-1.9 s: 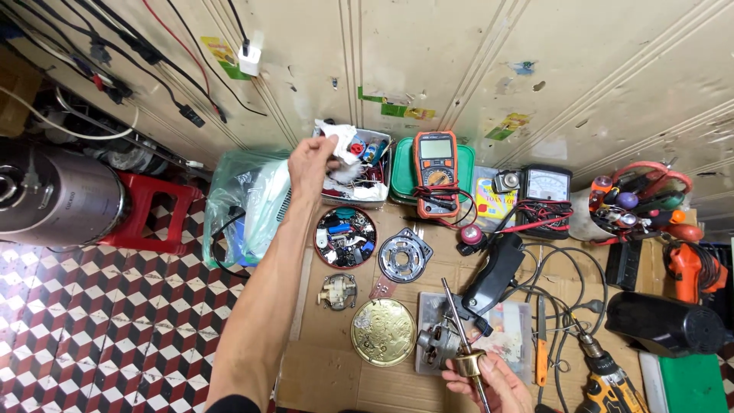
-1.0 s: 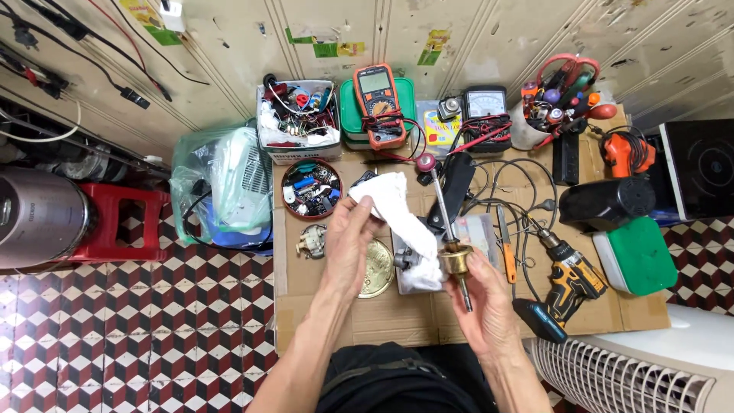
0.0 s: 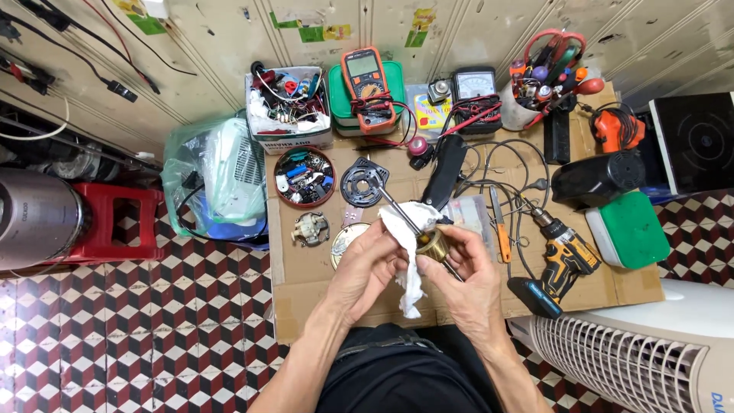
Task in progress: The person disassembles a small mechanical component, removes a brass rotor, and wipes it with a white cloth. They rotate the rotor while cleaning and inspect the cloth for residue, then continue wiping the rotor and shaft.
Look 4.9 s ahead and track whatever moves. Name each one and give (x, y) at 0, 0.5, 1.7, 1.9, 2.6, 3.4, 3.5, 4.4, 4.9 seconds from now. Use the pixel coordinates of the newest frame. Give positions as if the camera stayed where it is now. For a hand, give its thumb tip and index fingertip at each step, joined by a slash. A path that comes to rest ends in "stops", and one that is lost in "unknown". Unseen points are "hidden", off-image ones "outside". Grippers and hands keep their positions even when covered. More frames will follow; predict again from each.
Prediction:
brass rotor with steel shaft: (431, 244) (427, 254) (426, 261) (426, 256) (426, 254) (434, 252) stops
left hand: (396, 237)/(407, 217) (399, 248)/(401, 223) (396, 256)/(402, 236) (393, 257)/(402, 233) (402, 253)/(406, 234) (407, 245)/(414, 227) (407, 242)/(414, 225) (390, 235)/(400, 223) (398, 238)/(407, 232)
right hand: (421, 264)/(440, 231) (412, 276)/(433, 237) (441, 258)/(435, 241) (426, 268)/(441, 237) (433, 263)/(445, 239) (461, 240)/(430, 234) (461, 237)/(430, 237) (464, 236)/(435, 234) (458, 235)/(427, 239)

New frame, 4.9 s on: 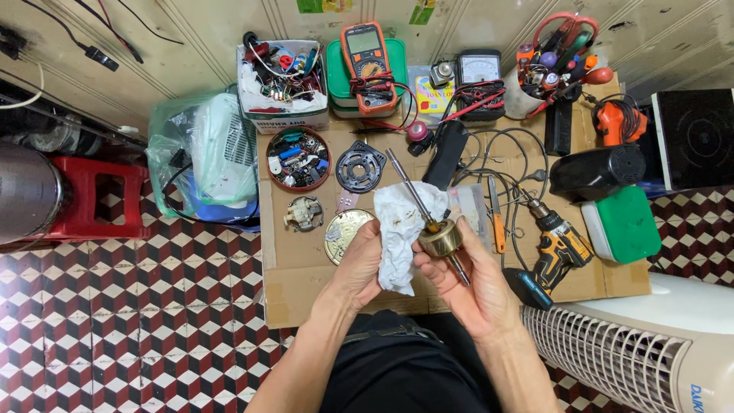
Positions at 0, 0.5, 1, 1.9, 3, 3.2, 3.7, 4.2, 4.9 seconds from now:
brass rotor with steel shaft: (440, 239) (432, 240) (425, 237) (431, 242) (438, 233) (437, 240) (443, 239) stops
left hand: (403, 225)/(413, 219) (398, 228)/(404, 212) (391, 229)/(395, 210) (396, 235)/(395, 221) (400, 229)/(404, 209) (401, 231)/(408, 212) (403, 234)/(411, 223) (415, 238)/(420, 236) (414, 239)/(420, 232)
right hand: (466, 223)/(433, 227) (462, 226)/(430, 223) (436, 248)/(429, 224) (447, 245)/(434, 225) (432, 255)/(445, 214) (452, 236)/(429, 236) (472, 229)/(432, 239) (467, 233)/(428, 244) (450, 249)/(441, 228)

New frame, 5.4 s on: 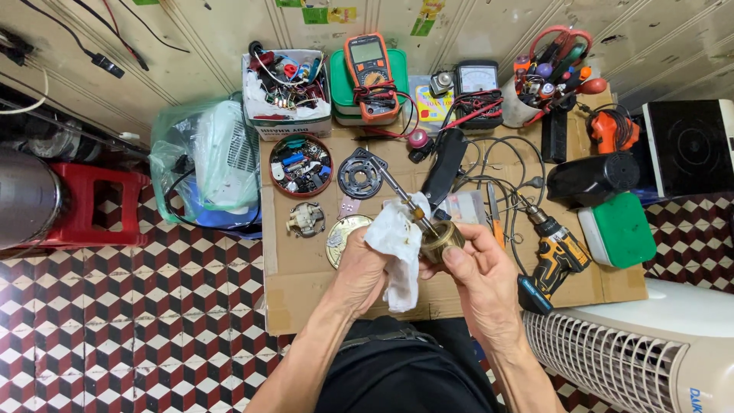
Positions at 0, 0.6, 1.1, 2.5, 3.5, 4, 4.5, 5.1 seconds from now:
brass rotor with steel shaft: (442, 241) (437, 244) (433, 242) (423, 245) (423, 247) (430, 238) stops
white cloth: (398, 247) (395, 274) (401, 268) (383, 263) (391, 274) (399, 265) (404, 270) (400, 266)
left hand: (407, 240)/(414, 235) (407, 239)/(421, 236) (410, 238)/(421, 226) (384, 222)/(408, 213) (395, 245)/(406, 230) (406, 228)/(416, 226) (401, 224)/(420, 220) (391, 216)/(412, 210)
right hand: (450, 252)/(443, 230) (453, 244)/(429, 230) (416, 265)/(445, 228) (444, 242)/(415, 235) (427, 257)/(422, 234) (413, 256)/(442, 227) (453, 232)/(427, 226) (442, 244)/(429, 236)

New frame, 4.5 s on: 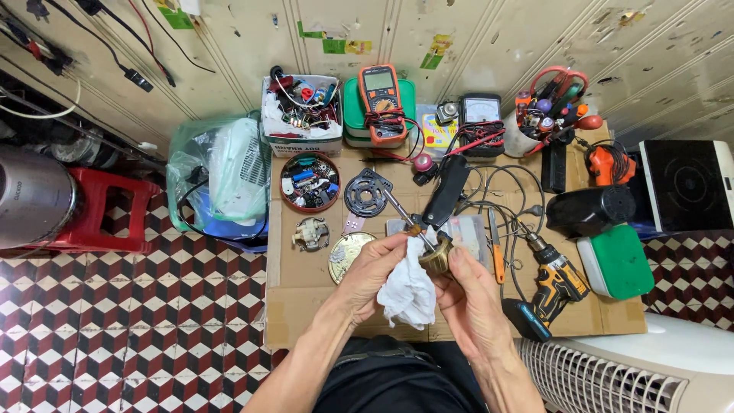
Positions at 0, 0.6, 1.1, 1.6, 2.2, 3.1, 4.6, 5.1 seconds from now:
brass rotor with steel shaft: (436, 255) (434, 260) (444, 259) (442, 260) (447, 258) (442, 257) (445, 253) (456, 270)
white cloth: (408, 287) (404, 283) (408, 282) (407, 267) (404, 261) (409, 271) (417, 272) (417, 287)
left hand: (408, 242)/(426, 239) (398, 234)/(419, 230) (418, 253)/(434, 246) (398, 241)/(418, 239) (402, 243)/(418, 245) (413, 247)/(428, 241) (421, 243)/(433, 239) (426, 262)/(442, 255)
right hand: (457, 252)/(432, 245) (446, 263)/(433, 255) (433, 277)/(448, 249) (450, 266)/(444, 250) (474, 253)/(441, 253) (431, 275)/(449, 249) (459, 251)/(446, 257) (482, 260)/(444, 255)

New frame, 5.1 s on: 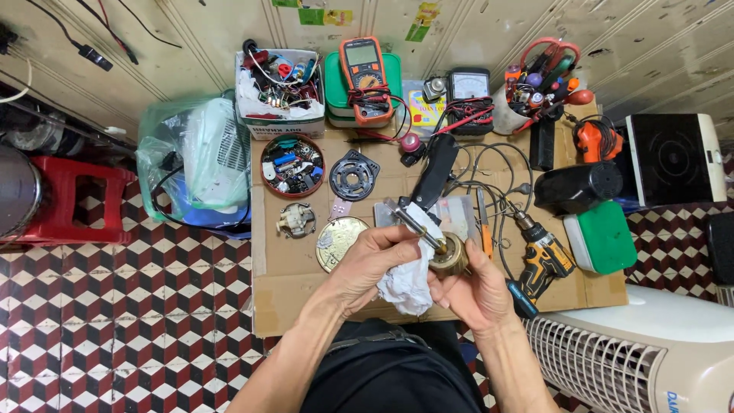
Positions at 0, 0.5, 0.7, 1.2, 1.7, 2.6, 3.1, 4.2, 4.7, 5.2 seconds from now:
brass rotor with steel shaft: (447, 254) (435, 248) (432, 247) (427, 246) (426, 246) (433, 253) stops
white cloth: (408, 273) (401, 267) (382, 253) (386, 251) (387, 253) (399, 265) (395, 268) (393, 275) (387, 266) (375, 254)
left hand: (417, 247)/(433, 239) (398, 224)/(412, 210) (375, 216)/(387, 204) (379, 224)/(400, 209) (388, 228)/(401, 220) (394, 236)/(403, 223) (401, 252)/(410, 232) (392, 250)/(407, 232) (385, 252)/(399, 233) (371, 244)/(376, 219)
right hand: (474, 243)/(436, 238) (462, 238)/(429, 230) (456, 239)/(428, 229) (437, 251)/(435, 231) (432, 260)/(440, 232) (452, 249)/(433, 236) (448, 262)/(439, 238) (452, 259)/(432, 247) (433, 281)/(452, 245) (425, 284)/(448, 248)

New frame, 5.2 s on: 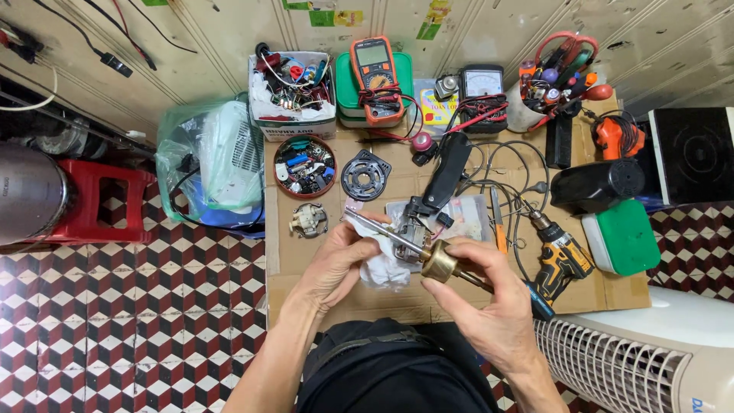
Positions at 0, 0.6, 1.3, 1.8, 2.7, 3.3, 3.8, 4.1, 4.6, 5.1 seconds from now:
brass rotor with steel shaft: (440, 262) (445, 253) (447, 258) (455, 265) (423, 247) (422, 251) (429, 256) (431, 248) (468, 224) (453, 223)
white cloth: (381, 257) (367, 286) (377, 293) (395, 300) (391, 237) (395, 247) (401, 252) (402, 238) (412, 248) (443, 258)
left hand: (377, 247)/(382, 221) (349, 221)/(377, 252) (411, 245)/(419, 232) (437, 266)/(444, 252) (372, 235)/(379, 217) (386, 245)/(398, 233) (400, 243)/(412, 240) (399, 231)/(414, 228) (392, 236)/(405, 230) (401, 231)/(431, 231)
right hand: (430, 288)/(454, 251) (442, 273)/(462, 241) (458, 270)/(458, 241) (483, 261)/(450, 245) (420, 262)/(433, 237) (410, 274)/(434, 237) (447, 247)/(422, 252) (453, 238)/(426, 239) (490, 222)/(467, 216) (472, 228)/(457, 215)

